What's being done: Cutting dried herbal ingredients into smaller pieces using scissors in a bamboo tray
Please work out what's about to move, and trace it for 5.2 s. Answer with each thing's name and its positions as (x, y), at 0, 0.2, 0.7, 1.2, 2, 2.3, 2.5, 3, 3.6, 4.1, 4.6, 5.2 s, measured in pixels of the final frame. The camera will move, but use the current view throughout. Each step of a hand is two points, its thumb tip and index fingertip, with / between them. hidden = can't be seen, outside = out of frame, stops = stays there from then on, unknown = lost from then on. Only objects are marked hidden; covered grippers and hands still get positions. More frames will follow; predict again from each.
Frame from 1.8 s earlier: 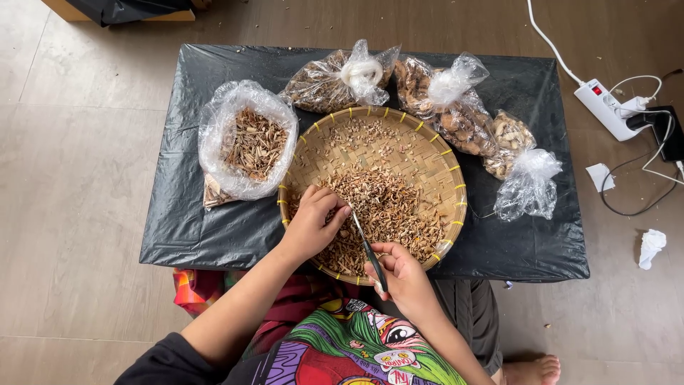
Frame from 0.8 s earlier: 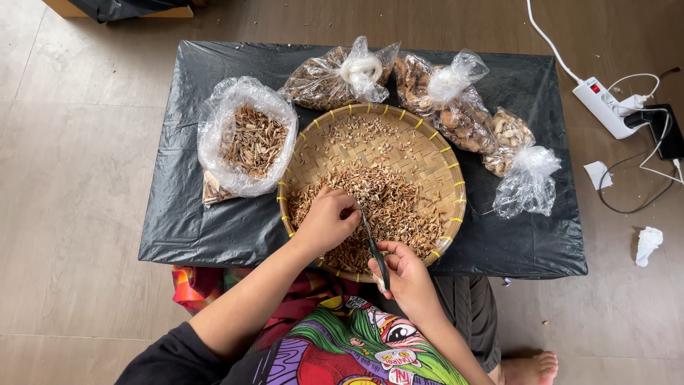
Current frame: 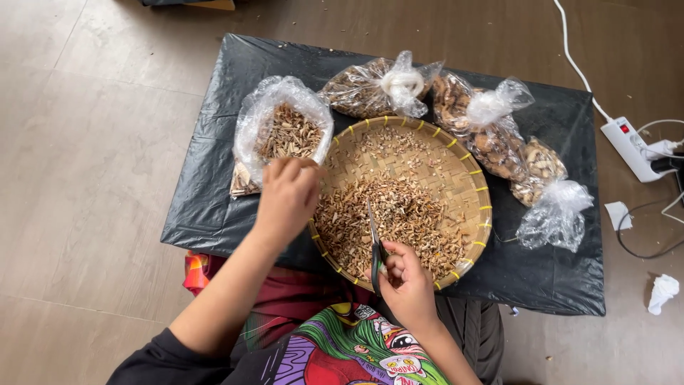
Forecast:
black-handled scissors: (376, 245) (372, 251) (371, 256) (370, 255) (372, 254) (381, 250) (388, 249) (394, 257) stops
left hand: (314, 178)/(320, 174) (281, 151)/(286, 139) (295, 146)/(302, 133) (286, 148)/(292, 134) (281, 152)/(284, 146) (297, 156)/(299, 148) (306, 165)/(315, 155) (373, 227)/(376, 226) (378, 226)/(382, 222) (377, 226)/(376, 223) (376, 223)/(372, 221) (376, 219)/(371, 218)
right hand: (371, 276)/(384, 245) (373, 282)/(379, 250) (373, 287)/(377, 255) (372, 285)/(378, 253) (374, 285)/(378, 253) (381, 277)/(387, 248) (385, 275)/(395, 245) (388, 278)/(398, 255) (393, 272)/(398, 256) (387, 274)/(395, 257) stops

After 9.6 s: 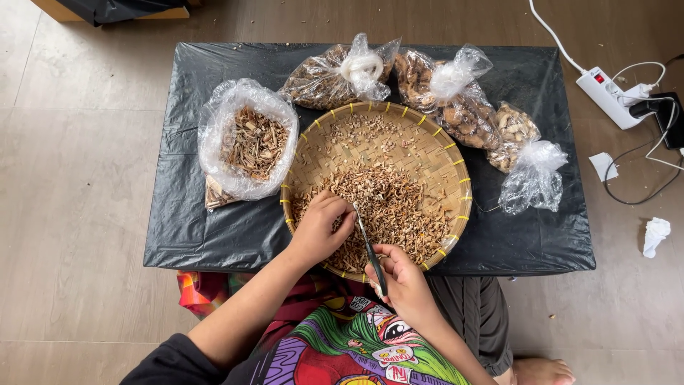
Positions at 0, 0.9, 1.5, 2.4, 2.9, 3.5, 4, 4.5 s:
black-handled scissors: (370, 247) (368, 244) (357, 243) (346, 248) (346, 249) (358, 246) (371, 249) (377, 249)
small dried herb piece: hidden hidden hidden hidden (240, 158) (300, 187) (353, 216) (360, 213)
left hand: (352, 217)/(352, 216) (350, 217)/(348, 214) (292, 187)/(297, 179) (234, 171)/(234, 165) (236, 164)/(238, 157) (297, 195)/(300, 189) (348, 222)/(349, 217) (355, 220)/(357, 213)
right hand: (372, 271)/(370, 252) (369, 269)/(368, 249) (360, 269)/(363, 238) (355, 278)/(351, 246) (350, 280)/(349, 246) (354, 278)/(361, 239) (368, 284)/(375, 248) (377, 277)/(379, 249)

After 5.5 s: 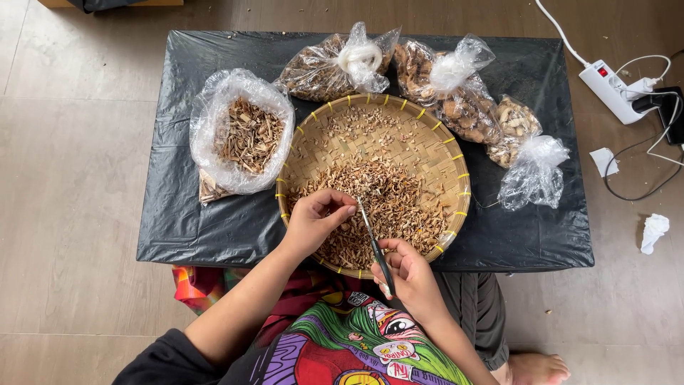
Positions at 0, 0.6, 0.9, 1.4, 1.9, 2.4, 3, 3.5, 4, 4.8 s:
black-handled scissors: (375, 244) (378, 240) (381, 233) (381, 226) (374, 228) stops
small dried herb piece: (357, 205) (360, 206) (360, 198) (355, 191) stops
left hand: (351, 211)/(354, 207) (358, 211)/(356, 206) (357, 205)/(355, 200) (354, 195)/(349, 196) stops
right hand: (374, 270)/(375, 248) (378, 264)/(383, 240) (381, 254)/(380, 234) (384, 242)/(381, 227) (376, 248)/(375, 230) stops

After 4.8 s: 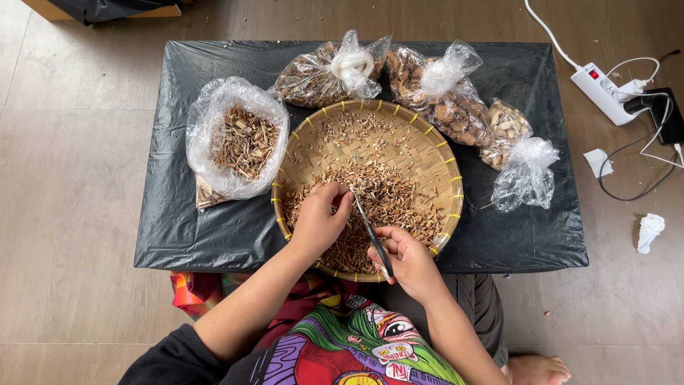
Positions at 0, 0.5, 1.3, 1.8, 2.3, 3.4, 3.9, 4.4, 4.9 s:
black-handled scissors: (372, 232) (369, 228) (346, 238) (347, 239) (364, 238) (375, 238) (374, 235) stops
small dried herb piece: hidden hidden hidden (248, 159) (338, 200) (353, 199) (351, 197) stops
left hand: (349, 195)/(348, 203) (328, 200)/(339, 193) (234, 172)/(236, 167) (241, 168)/(242, 158) (333, 206)/(330, 199) (350, 203)/(353, 212) (348, 203)/(348, 215) (351, 205)/(350, 213) (347, 199)/(347, 206)
right hand: (369, 251)/(372, 235) (364, 253)/(372, 232) (345, 265)/(352, 235) (346, 266)/(353, 236) (358, 264)/(367, 234) (368, 260)/(374, 237) (371, 255)/(374, 236) stops

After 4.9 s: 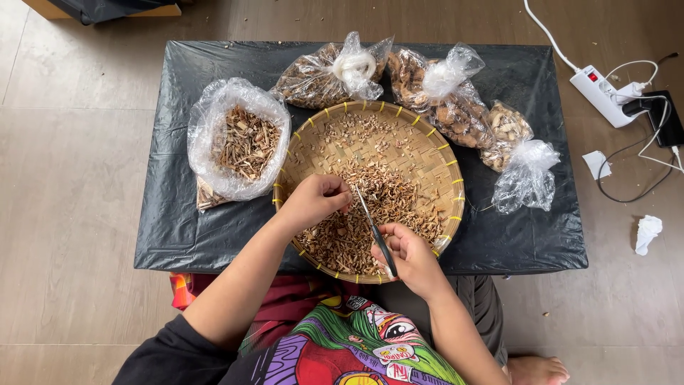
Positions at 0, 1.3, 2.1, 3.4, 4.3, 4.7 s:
black-handled scissors: (376, 231) (373, 232) (373, 235) (372, 229) (353, 246) (352, 243)
left hand: (348, 199)/(347, 206) (350, 205)/(350, 213) (350, 199)/(351, 209) (339, 203)/(340, 196) (228, 163)/(227, 155) (238, 165)/(241, 166)
right hand: (372, 250)/(376, 235) (367, 252)/(372, 235) (367, 254)/(372, 235) (366, 249)/(373, 232) (351, 274)/(353, 242) (350, 273)/(354, 242)

